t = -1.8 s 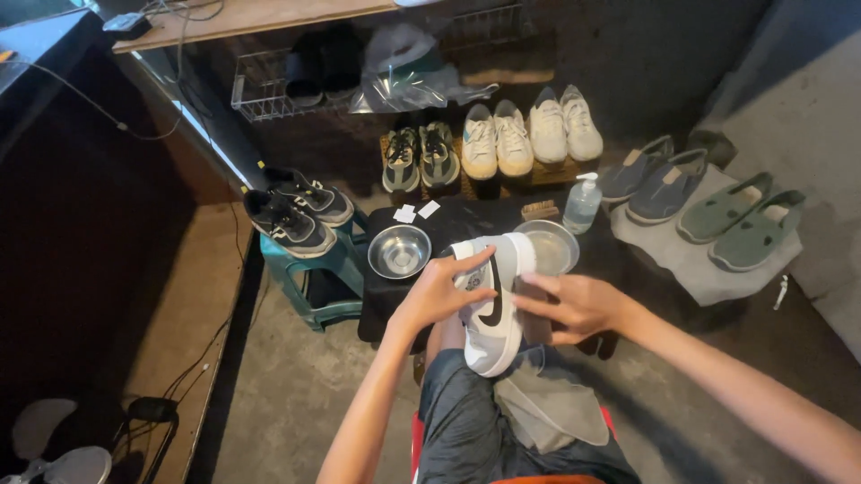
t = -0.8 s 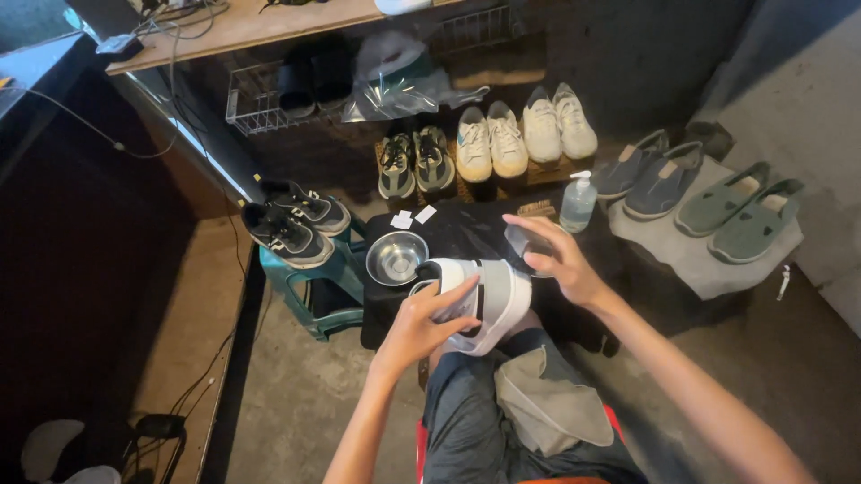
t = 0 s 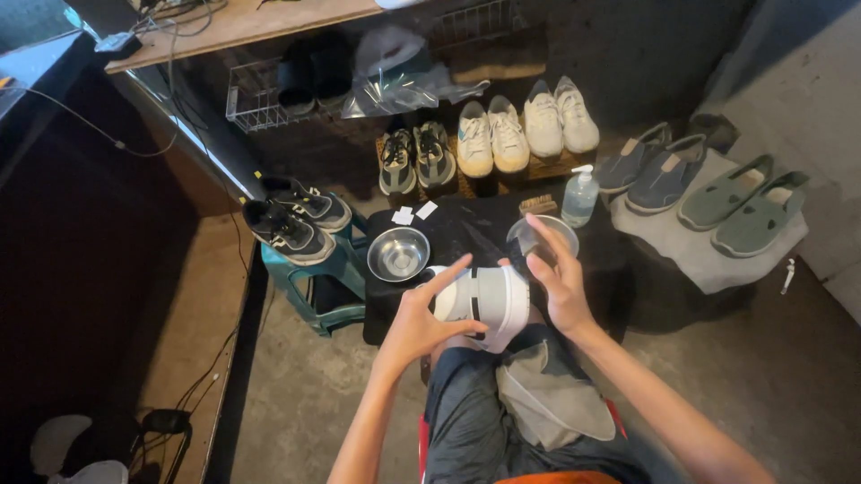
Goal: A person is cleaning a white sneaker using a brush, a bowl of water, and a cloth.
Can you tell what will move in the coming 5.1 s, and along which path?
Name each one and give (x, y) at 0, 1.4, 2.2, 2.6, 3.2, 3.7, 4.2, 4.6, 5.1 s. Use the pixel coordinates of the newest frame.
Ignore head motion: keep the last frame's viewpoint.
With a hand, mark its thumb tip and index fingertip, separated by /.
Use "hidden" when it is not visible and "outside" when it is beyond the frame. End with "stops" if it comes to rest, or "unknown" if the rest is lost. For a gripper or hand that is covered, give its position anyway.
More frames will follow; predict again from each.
white and grey Nike sneaker: (484, 307) (492, 307) (488, 297) (476, 284) (481, 268) (488, 266) (483, 260) stops
dark rectangular shoe brush: (530, 258) (537, 247) (532, 239) (516, 263) (515, 286) (517, 291) (513, 293) (509, 303) (500, 339)
left hand: (486, 335)/(469, 251) (489, 335)/(476, 270) (496, 311)/(489, 253) (492, 289)/(484, 234) (492, 248)/(476, 198) (499, 239)/(482, 195) (492, 228)/(476, 189) (489, 220)/(475, 185) (487, 219)/(469, 187)
right hand: (528, 258)/(527, 218) (521, 275)/(514, 227) (517, 268)/(504, 221) (509, 308)/(493, 233) (516, 312)/(494, 271) (528, 328)/(496, 292) (518, 325)/(497, 281) (513, 329)/(498, 291) (508, 363)/(484, 342)

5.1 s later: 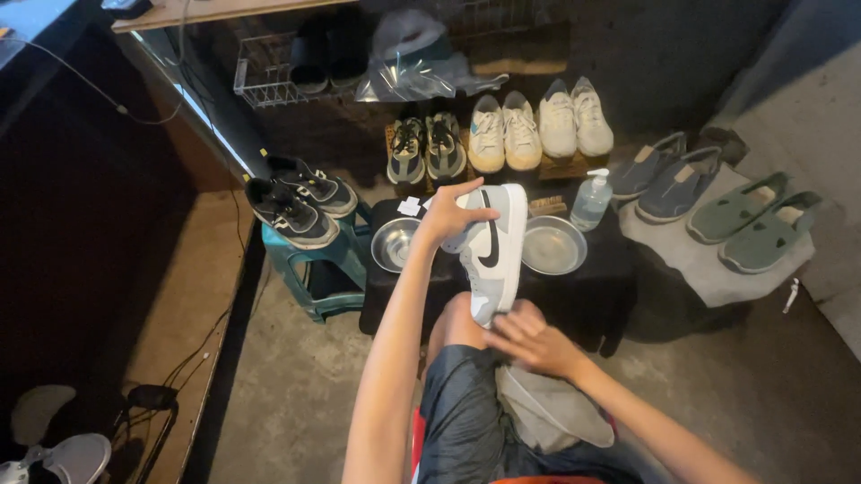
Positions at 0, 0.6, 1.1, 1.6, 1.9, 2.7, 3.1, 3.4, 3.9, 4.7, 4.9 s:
white and grey Nike sneaker: (491, 251) (502, 263) (512, 283) (513, 293) (515, 298) (504, 291) (498, 265) (496, 255) (485, 244) (499, 255) (489, 249)
dark rectangular shoe brush: (503, 336) (538, 271) (567, 257) (560, 239) (556, 241) (555, 286) (533, 276) (528, 253) (504, 317) (545, 183) (591, 223)
left hand: (500, 215)/(483, 180) (517, 235)/(503, 189) (529, 283)/(524, 220) (515, 307)/(514, 245) (515, 316)/(515, 253) (511, 300)/(508, 238) (510, 243)/(499, 193) (508, 224)/(493, 183) (492, 208)/(475, 178) (508, 240)/(497, 192) (495, 239)/(472, 193)
right hand: (510, 361)/(487, 338) (531, 298)/(520, 247) (540, 294)/(548, 224) (542, 258)/(539, 211) (544, 254)/(528, 221) (528, 318)/(536, 251) (523, 304)/(514, 253) (514, 286)/(514, 233) (513, 352)/(490, 325) (527, 200)/(530, 169) (569, 224)/(585, 208)

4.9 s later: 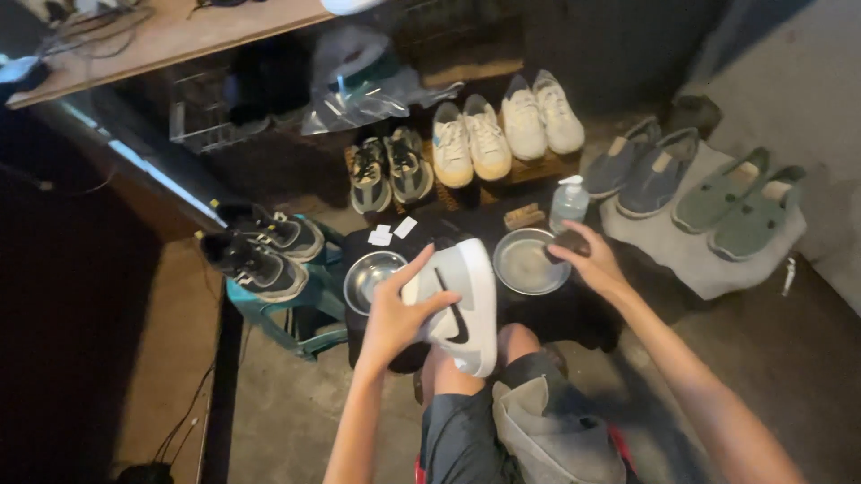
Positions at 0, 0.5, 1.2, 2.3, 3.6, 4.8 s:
white and grey Nike sneaker: (459, 307) (458, 313) (469, 318) (460, 350) (477, 342) (439, 307)
dark rectangular shoe brush: (569, 243) (594, 252) stops
grey cleaning cloth: (549, 434) (549, 434) (533, 424) (510, 295) (552, 284) (483, 318)
left hand: (463, 297)/(432, 243) (458, 303)/(432, 254) (477, 320)/(448, 258) (479, 332)/(424, 254) (483, 360)/(423, 273) (445, 283)/(379, 222)
right hand: (546, 244)/(561, 221) (577, 255)/(610, 232) (472, 372)/(473, 352) (497, 331)/(473, 322) (529, 257)/(524, 236) (473, 317)/(470, 288)

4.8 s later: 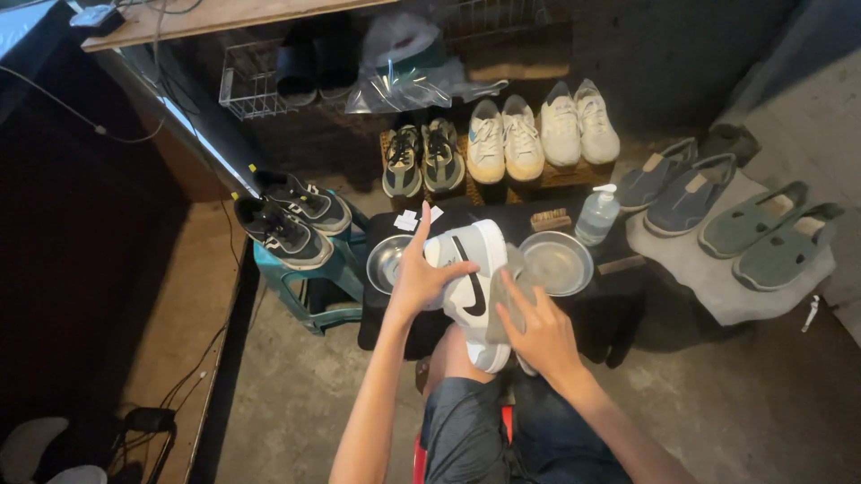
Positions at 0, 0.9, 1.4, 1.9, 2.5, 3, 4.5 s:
white and grey Nike sneaker: (471, 289) (461, 285) (465, 279) (460, 283) (462, 283) (466, 282) (497, 331)
grey cleaning cloth: (511, 307) (508, 301) (525, 370) (541, 358) (517, 379) (515, 348) (556, 321)
left hand: (481, 266)/(423, 201) (460, 249)/(408, 196) (463, 241)/(415, 194) (447, 240)/(401, 203) (454, 242)/(409, 199) (460, 247)/(414, 200) (514, 356)/(491, 283)
right hand: (499, 306)/(500, 277) (488, 293)/(486, 260) (513, 397)/(490, 365) (541, 332)/(548, 320) (507, 405)/(499, 380) (506, 372)/(511, 347) (534, 270)/(545, 257)

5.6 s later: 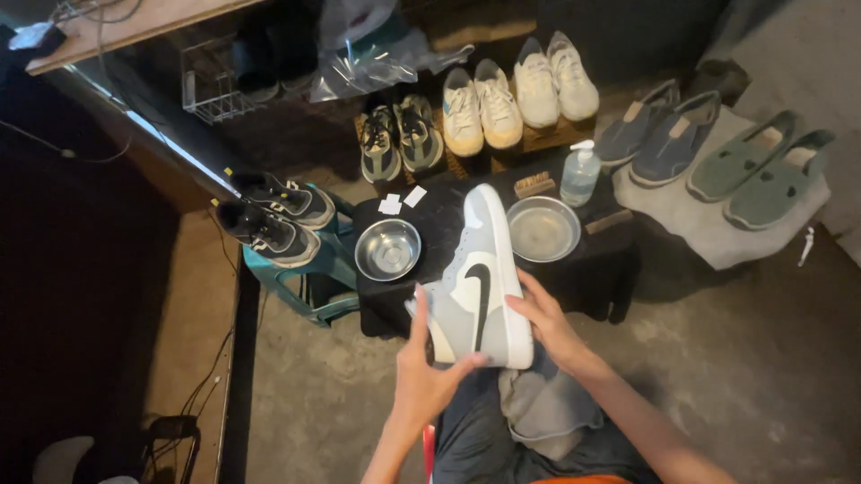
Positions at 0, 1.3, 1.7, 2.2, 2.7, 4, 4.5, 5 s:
white and grey Nike sneaker: (479, 288) (478, 338) (475, 312) (474, 292) (476, 297) (469, 324) (475, 327) (464, 334)
dark rectangular shoe brush: (608, 222) (600, 227) (581, 201) (538, 233) (547, 227) (535, 336) (533, 328) (533, 383)
left hand: (483, 357)/(415, 288) (480, 330)/(451, 300) (473, 298)/(442, 260) (471, 276)/(439, 241) (476, 293)/(463, 270) (487, 338)/(453, 290) (498, 346)/(444, 280) (490, 360)/(432, 287)
right hand: (510, 300)/(508, 270) (576, 242)/(615, 210) (565, 221)/(592, 183) (525, 248)/(538, 218) (530, 236)/(550, 215) (539, 391)/(515, 311) (535, 375)/(509, 299) (545, 423)/(503, 348)

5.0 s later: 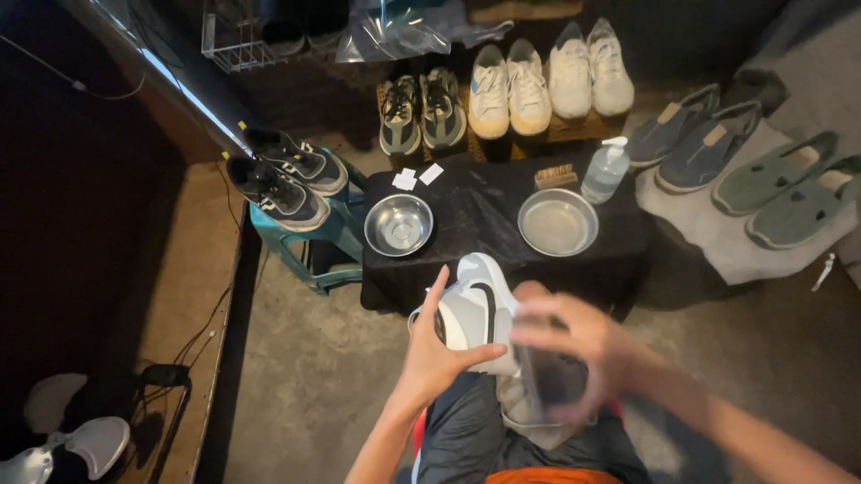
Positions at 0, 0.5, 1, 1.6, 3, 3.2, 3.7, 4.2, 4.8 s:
white and grey Nike sneaker: (476, 319) (480, 332) (475, 329) (480, 333) (463, 297) (466, 296) (468, 291) (471, 296) (476, 280)
dark rectangular shoe brush: (542, 376) (524, 291) (525, 299) (509, 257) (496, 222) (502, 234) (507, 235) (508, 249) (524, 255)
left hand: (501, 348)/(447, 267) (490, 372)/(443, 283) (483, 366)/(436, 281) (485, 375)/(446, 288) (468, 325)/(433, 246) (468, 327)/(438, 245) (472, 314)/(438, 237) (477, 325)/(442, 239) (487, 289)/(442, 220)
right hand: (547, 416)/(515, 337) (513, 319)/(504, 271) (520, 321)/(500, 275) (501, 279)/(495, 236) (489, 237)/(488, 206) (501, 258)/(492, 217) (498, 254)/(499, 216) (502, 271)/(494, 223) (517, 296)/(514, 227)

